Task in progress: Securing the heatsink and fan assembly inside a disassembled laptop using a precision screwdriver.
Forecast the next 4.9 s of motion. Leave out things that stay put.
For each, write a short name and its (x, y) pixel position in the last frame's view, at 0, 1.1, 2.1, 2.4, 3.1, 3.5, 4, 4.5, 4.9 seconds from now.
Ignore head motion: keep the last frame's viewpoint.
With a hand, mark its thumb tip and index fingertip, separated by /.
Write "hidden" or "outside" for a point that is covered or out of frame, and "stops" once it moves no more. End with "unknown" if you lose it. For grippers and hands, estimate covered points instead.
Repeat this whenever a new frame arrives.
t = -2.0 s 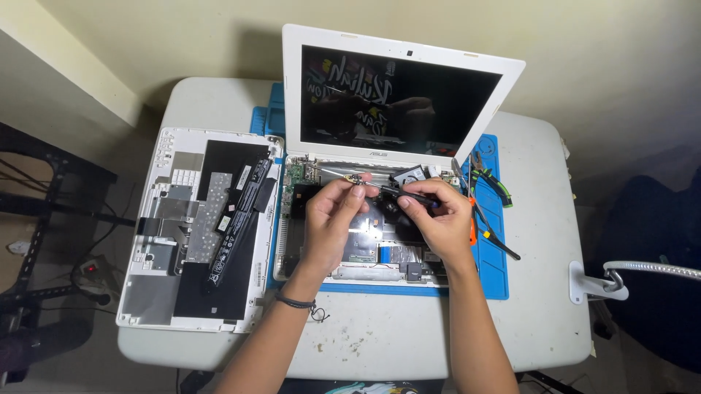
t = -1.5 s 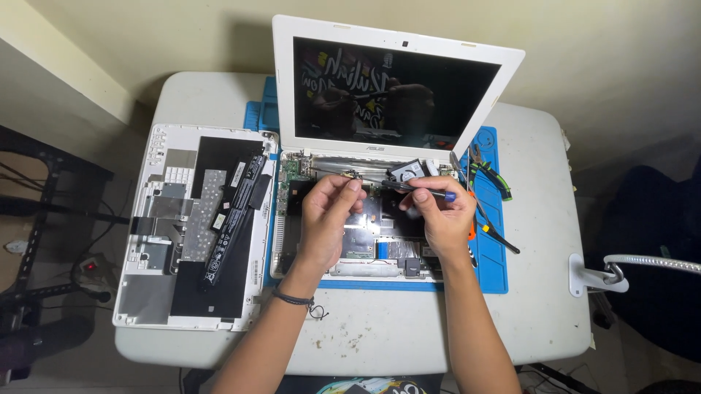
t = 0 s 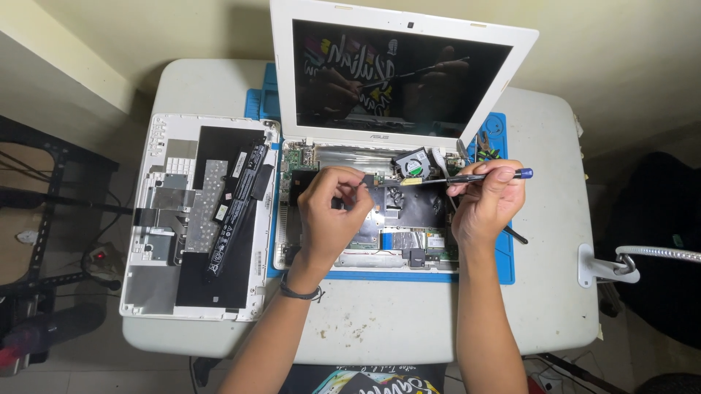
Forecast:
black precision screwdriver with blue cap: (458, 178) (463, 176) (460, 176) (460, 176) (465, 179) (454, 194) (414, 209) (407, 213) (400, 223)
left hand: (359, 187)/(360, 188) (363, 176)/(363, 170) (366, 181)/(363, 172) (368, 183)/(366, 174) (367, 189)/(377, 182) (333, 183)/(344, 154) (325, 178)/(339, 165) (339, 184)/(355, 177) (341, 185)/(356, 179)
right hand: (511, 170)/(484, 171) (522, 169)/(494, 169) (516, 167)/(489, 168) (513, 168)/(488, 169) (516, 173)/(491, 172) (503, 188)/(477, 184) (436, 206)/(423, 203) (423, 215)/(412, 210) (408, 227)/(399, 221)

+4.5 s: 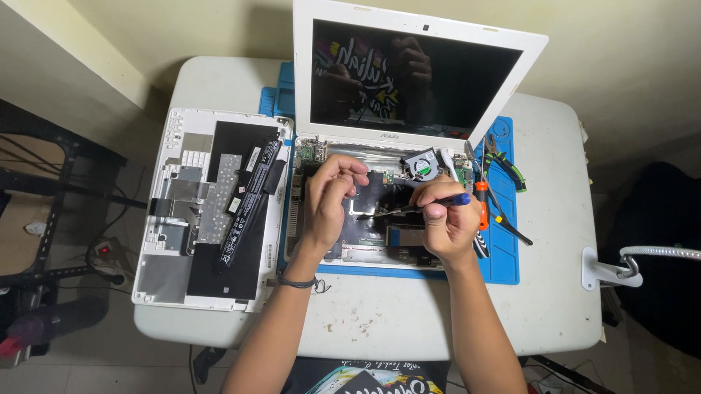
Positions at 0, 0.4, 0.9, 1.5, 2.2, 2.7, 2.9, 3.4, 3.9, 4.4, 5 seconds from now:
black precision screwdriver with blue cap: (416, 208) (411, 216) (402, 205) (380, 187) (377, 175) stops
left hand: (350, 178)/(366, 172) (352, 180)/(367, 175) (361, 188)/(379, 180) (381, 199)/(388, 182) (376, 182)/(382, 174) (367, 178)/(376, 170) (375, 180)/(376, 170) (375, 184)/(387, 178) (375, 176)/(386, 193) (375, 182)/(383, 186) (384, 185)/(389, 197)
right hand: (433, 209)/(421, 206) (419, 219)/(409, 215) (390, 207)/(391, 201) (370, 176)/(370, 158) (353, 174)/(352, 149) (369, 164)/(348, 138) (365, 166)/(360, 148) (367, 166)/(357, 150) (361, 156)/(363, 157) (362, 166)/(360, 162) (369, 161)/(363, 155)

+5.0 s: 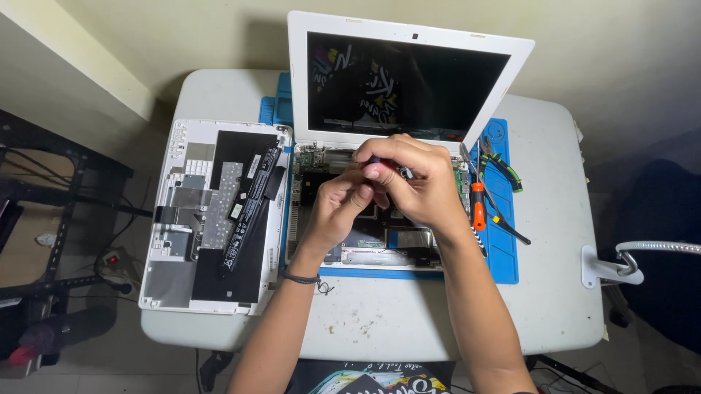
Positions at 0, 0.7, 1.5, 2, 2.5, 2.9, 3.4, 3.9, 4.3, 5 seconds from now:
black precision screwdriver with blue cap: (372, 174) (372, 178) (373, 179) (372, 176) (373, 180) (370, 181) (366, 178) (368, 183) (362, 186) (423, 164)
left hand: (380, 187)/(386, 198) (369, 183)/(384, 196) (370, 186)/(378, 189) (379, 190)/(380, 180) (371, 181)/(385, 191) (367, 186)/(384, 188) (371, 181)/(371, 188) (362, 183)/(379, 194) (353, 181)/(374, 189) (383, 202)/(382, 178)
right hand: (363, 164)/(357, 159) (358, 166)/(356, 164) (374, 167)/(366, 172) (364, 157)/(352, 149) (361, 159)/(362, 163) (366, 164)/(359, 164) (350, 165)/(349, 164) (358, 173)/(355, 171) (348, 181)/(350, 173) (456, 132)/(463, 131)

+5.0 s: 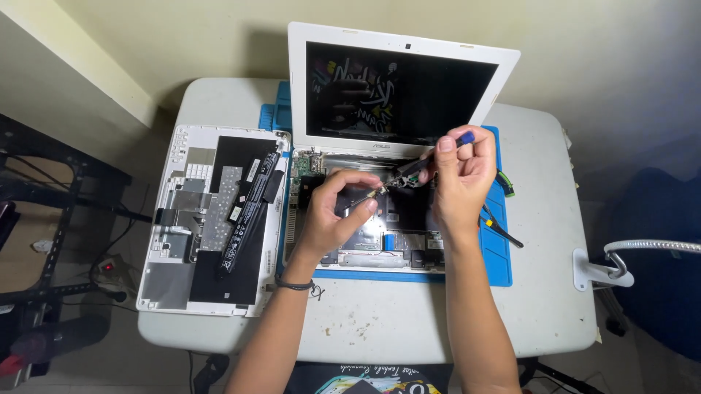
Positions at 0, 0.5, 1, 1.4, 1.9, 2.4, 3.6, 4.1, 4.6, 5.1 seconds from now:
black precision screwdriver with blue cap: (416, 167) (422, 167) (422, 167) (421, 167) (421, 169) (455, 162) (463, 181) (421, 205) (412, 209) (400, 205)
left hand: (378, 203)/(377, 181) (379, 194)/(377, 189) (380, 196)/(377, 197) (377, 198)/(372, 202) (370, 194)/(365, 198) (345, 174)/(347, 171) (353, 189)/(361, 175) (359, 198)/(371, 189) (360, 198)/(374, 189) (386, 207)/(397, 201)
right hand: (447, 136)/(455, 136) (457, 135)/(463, 137) (452, 137)/(458, 137) (449, 139)/(458, 138) (448, 140)/(456, 140) (506, 149)/(505, 148) (510, 159)/(512, 153) (428, 179)/(431, 179) (418, 189)/(419, 186) (413, 187)/(398, 175)

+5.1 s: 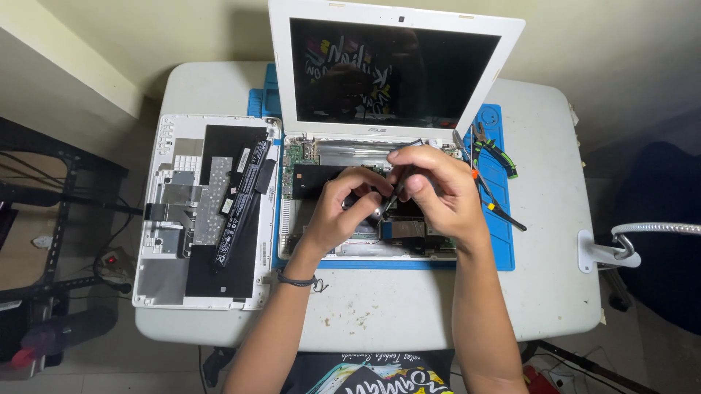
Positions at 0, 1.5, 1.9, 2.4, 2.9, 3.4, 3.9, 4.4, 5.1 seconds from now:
black precision screwdriver with blue cap: (395, 194) (397, 179) (397, 180) (396, 181) (395, 182) (394, 182) (408, 171) (445, 151) (435, 159)
left hand: (381, 195)/(392, 189) (390, 189)/(404, 190) (389, 186)/(401, 184) (399, 195)/(399, 183) (397, 194)/(396, 192) (396, 195)/(395, 189) (385, 193)/(400, 172) (388, 192)/(387, 176) (387, 197)/(386, 201)
right hand: (408, 175)/(392, 163) (402, 163)/(386, 150) (399, 166)/(382, 152) (402, 167)/(385, 151) (398, 170)/(383, 153) (393, 175)/(383, 157) (426, 144)/(427, 125) (489, 126)/(503, 112) (458, 125)/(462, 123)

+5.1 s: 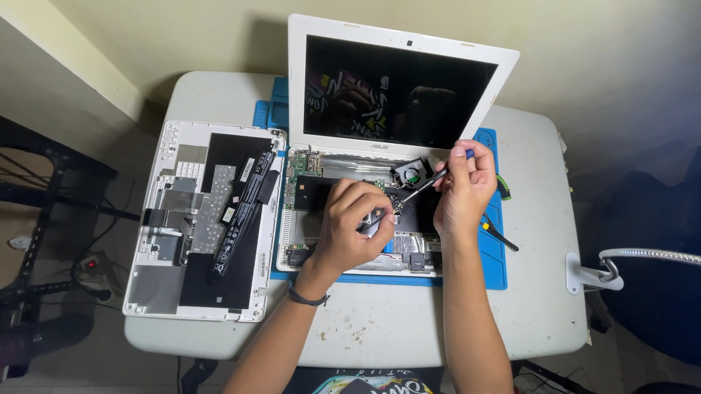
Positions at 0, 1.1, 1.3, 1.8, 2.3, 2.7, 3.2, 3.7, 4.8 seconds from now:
black precision screwdriver with blue cap: (436, 177) (461, 175) (460, 175) (465, 177) (419, 206) (390, 217) (381, 225) (362, 231) (350, 219)
left hand: (392, 212)/(390, 216) (362, 185)/(359, 185) (366, 186)/(362, 186) (366, 190)/(366, 191) (330, 184)/(343, 178) (324, 181)/(339, 174) (325, 181)/(342, 174) (290, 170)/(327, 165) (336, 191)/(355, 189)
right hand: (460, 146)/(463, 144) (518, 166)/(517, 159) (516, 167)/(515, 158) (521, 168)/(524, 159) (471, 175)/(476, 170) (415, 195)/(421, 188) (401, 209)/(405, 202) (374, 232)/(363, 229) (348, 204)/(345, 191)

